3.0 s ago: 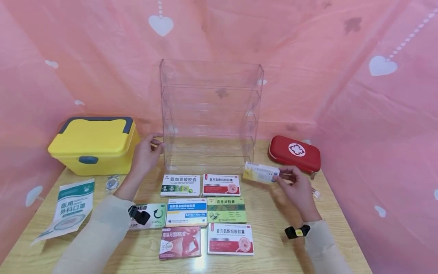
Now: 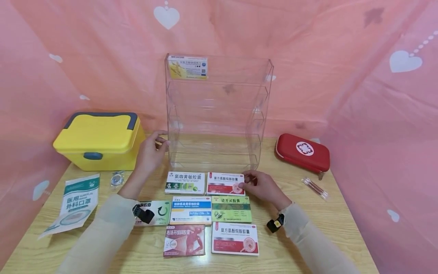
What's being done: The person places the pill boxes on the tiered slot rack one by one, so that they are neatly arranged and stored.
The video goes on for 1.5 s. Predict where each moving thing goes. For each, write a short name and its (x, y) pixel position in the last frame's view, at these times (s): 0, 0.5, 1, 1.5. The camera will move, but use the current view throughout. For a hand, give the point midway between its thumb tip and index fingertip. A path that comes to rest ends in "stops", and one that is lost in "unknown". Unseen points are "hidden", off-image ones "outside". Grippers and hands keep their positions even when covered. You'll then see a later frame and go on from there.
white and red pill box: (226, 183) (229, 180) (230, 181) (242, 120)
right hand: (248, 181) (253, 177) (256, 178) (271, 119)

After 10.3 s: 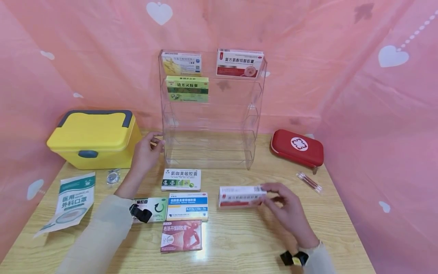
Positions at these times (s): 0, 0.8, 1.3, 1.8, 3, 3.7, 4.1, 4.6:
white and red pill box: (242, 196) (240, 84) (238, 74) (236, 88) stops
right hand: (269, 193) (268, 81) (264, 69) (261, 78) (242, 139) (212, 198) stops

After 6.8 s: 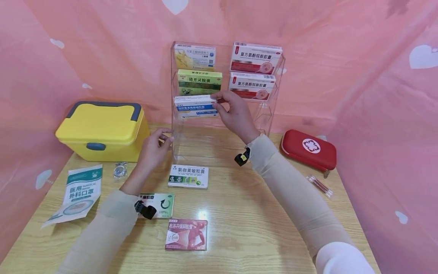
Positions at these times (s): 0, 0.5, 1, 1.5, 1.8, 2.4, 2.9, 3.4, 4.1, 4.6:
white pill box with green picture band: (188, 177) (188, 177) (188, 177) (189, 175) (189, 182) (193, 176) (193, 180) (216, 141) (247, 101) (246, 111)
right hand: (219, 101) (218, 105) (214, 158) (211, 174) (212, 180) (216, 175) (218, 178) (244, 142) (275, 102) (273, 106)

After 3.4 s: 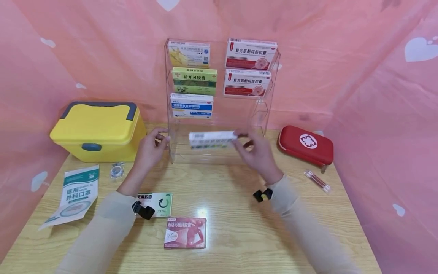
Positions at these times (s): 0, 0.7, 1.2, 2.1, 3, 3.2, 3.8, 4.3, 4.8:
white pill box with green picture band: (213, 139) (243, 98) (243, 108) stops
pinkish red pill box: (185, 233) (185, 233) (185, 233) (185, 233) (191, 227) (202, 209) (202, 212) (206, 152) (193, 127)
right hand: (241, 139) (271, 99) (269, 103) (235, 177) (213, 222) (222, 209) (224, 211) (228, 154) (210, 127)

